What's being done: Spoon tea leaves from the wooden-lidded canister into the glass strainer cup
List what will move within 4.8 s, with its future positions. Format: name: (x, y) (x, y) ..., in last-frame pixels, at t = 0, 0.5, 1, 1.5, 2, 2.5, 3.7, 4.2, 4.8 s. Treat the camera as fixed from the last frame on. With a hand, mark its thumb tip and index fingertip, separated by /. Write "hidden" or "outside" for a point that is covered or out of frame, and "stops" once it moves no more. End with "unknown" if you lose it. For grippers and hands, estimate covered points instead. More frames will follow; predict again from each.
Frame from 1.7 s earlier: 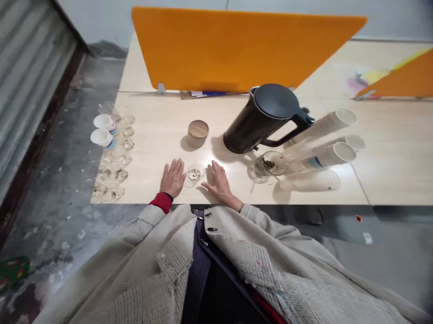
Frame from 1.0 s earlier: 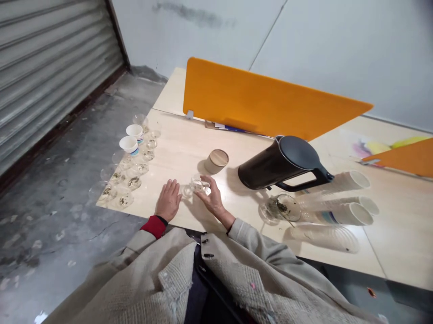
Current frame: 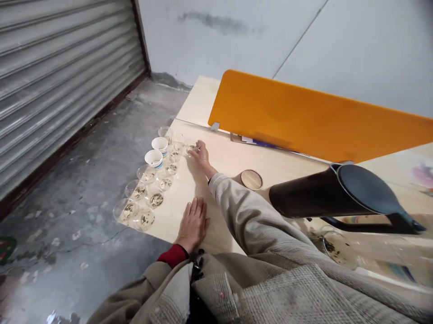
clear plastic cup: hidden hidden hidden (429, 303) (417, 300) outside (244, 207) stops
left hand: (206, 218)/(206, 203) (206, 213)/(205, 201) (215, 211)/(209, 196) (216, 213)/(210, 196) (216, 212)/(208, 196) (215, 212)/(208, 196) (209, 214)/(206, 198) stops

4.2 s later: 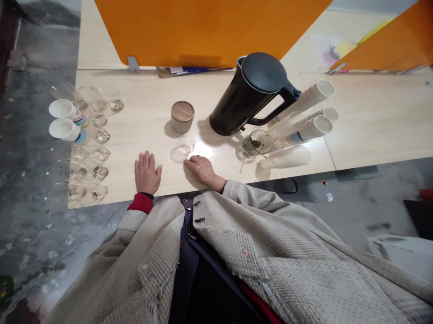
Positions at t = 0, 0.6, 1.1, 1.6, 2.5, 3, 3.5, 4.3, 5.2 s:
round tea canister: (181, 121) (181, 121) (181, 121) (181, 121) (181, 121) (181, 121) (179, 121) (202, 161) (185, 174)
round wooden lid: (182, 111) (182, 111) (182, 111) (182, 111) (182, 111) (182, 111) (180, 112) (209, 156) (188, 170)
left hand: (160, 166)/(153, 154) (160, 166)/(154, 154) (160, 166)/(153, 154) (160, 166)/(153, 154) (160, 166)/(154, 154) (160, 166)/(154, 154) (159, 166)/(154, 154) (160, 166)/(154, 155) (192, 184)/(182, 159)
right hand: (189, 166)/(187, 165) (200, 151)/(197, 155) (191, 169)/(187, 165) (193, 165)/(191, 167) (200, 157)/(199, 159) (192, 141)/(185, 140) (175, 120)/(180, 96) (198, 166)/(202, 135) (178, 183)/(179, 159)

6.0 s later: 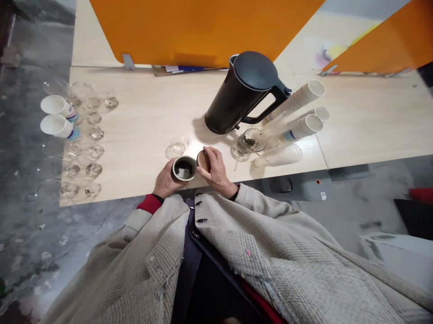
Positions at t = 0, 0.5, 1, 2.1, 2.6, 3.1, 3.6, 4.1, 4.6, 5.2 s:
small gold spoon: hidden hidden (258, 154) (204, 161) (195, 164) (195, 160) (198, 155) (194, 162) (202, 151) (190, 138)
right hand: (195, 168)/(201, 147) (203, 167)/(209, 152) (246, 161)/(254, 158) (212, 164)/(207, 167) (198, 164)/(197, 169) (199, 154)/(199, 162) (208, 146)/(207, 155) (198, 157)/(199, 165) (219, 137)/(215, 147) (197, 142)/(193, 146)

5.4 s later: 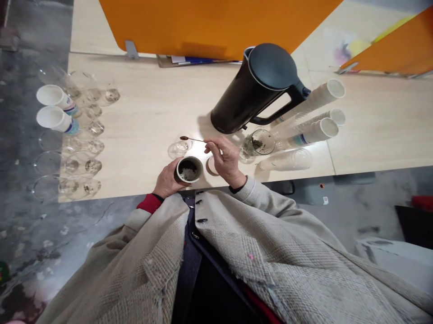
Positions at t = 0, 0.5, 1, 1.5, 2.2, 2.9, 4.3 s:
round wooden lid: (212, 167) (212, 167) (212, 167) (212, 167) (212, 167) (212, 161) (186, 168)
small gold spoon: (196, 140) (195, 143) (195, 144) (293, 140) (268, 156) (268, 156) hidden
right hand: (208, 143)/(201, 144) (203, 147)/(197, 147) (206, 144)/(200, 145) (313, 146)/(301, 147) (246, 172)/(249, 166) (200, 167)/(203, 146) (178, 180)/(178, 158)

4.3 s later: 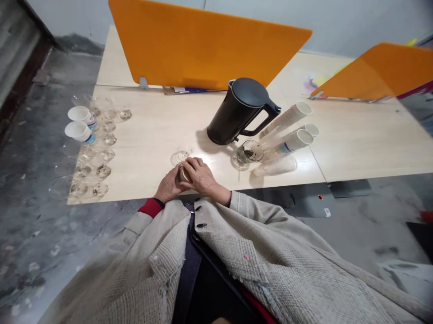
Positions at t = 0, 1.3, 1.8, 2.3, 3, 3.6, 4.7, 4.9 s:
round tea canister: (184, 176) (180, 126) (183, 129) stops
round wooden lid: (187, 171) (182, 120) stops
black electric kettle: (237, 112) (237, 112) (237, 112) (234, 112) (234, 151) (225, 160) (217, 168) (216, 167)
left hand: (188, 186)/(180, 165) (179, 182)/(177, 169) (178, 180)/(176, 168) (179, 180)/(177, 168) (213, 185)/(203, 153) (224, 191)/(212, 159) (219, 184)/(210, 164) (219, 183)/(210, 164)
right hand: (180, 183)/(180, 164) (172, 130)/(174, 114) (273, 110)/(297, 93) (258, 109)/(263, 116) (251, 164)/(259, 172) (248, 156)/(256, 155) (220, 137)/(231, 141) (219, 135)/(229, 139)

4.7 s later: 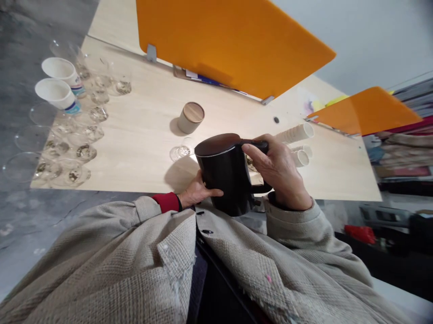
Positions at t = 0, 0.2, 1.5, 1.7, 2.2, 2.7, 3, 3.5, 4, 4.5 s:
clear plastic cup: (185, 150) (185, 150) (185, 150) (185, 150) (185, 150) (185, 150) (185, 150) (185, 150) (183, 156) (182, 159)
black electric kettle: (224, 174) (223, 172) (238, 162) (249, 149) (251, 112) (245, 113) (244, 113) (251, 111) stops
left hand: (225, 192)/(214, 166) (225, 191)/(214, 166) (229, 190)/(218, 159) (219, 187)/(211, 154) (184, 176)/(185, 166) (185, 175)/(186, 166) (185, 176)/(186, 167) (178, 158)/(171, 141) (184, 161)/(180, 145) (173, 162)/(169, 145)
right hand: (241, 144)/(249, 150) (239, 141)/(247, 147) (275, 154)/(276, 161) (299, 148)/(299, 159) (297, 107)/(288, 120) (304, 102)/(283, 117) (296, 105)/(282, 117) (229, 147)/(230, 139) (184, 162)/(187, 147) (198, 165)/(203, 150)

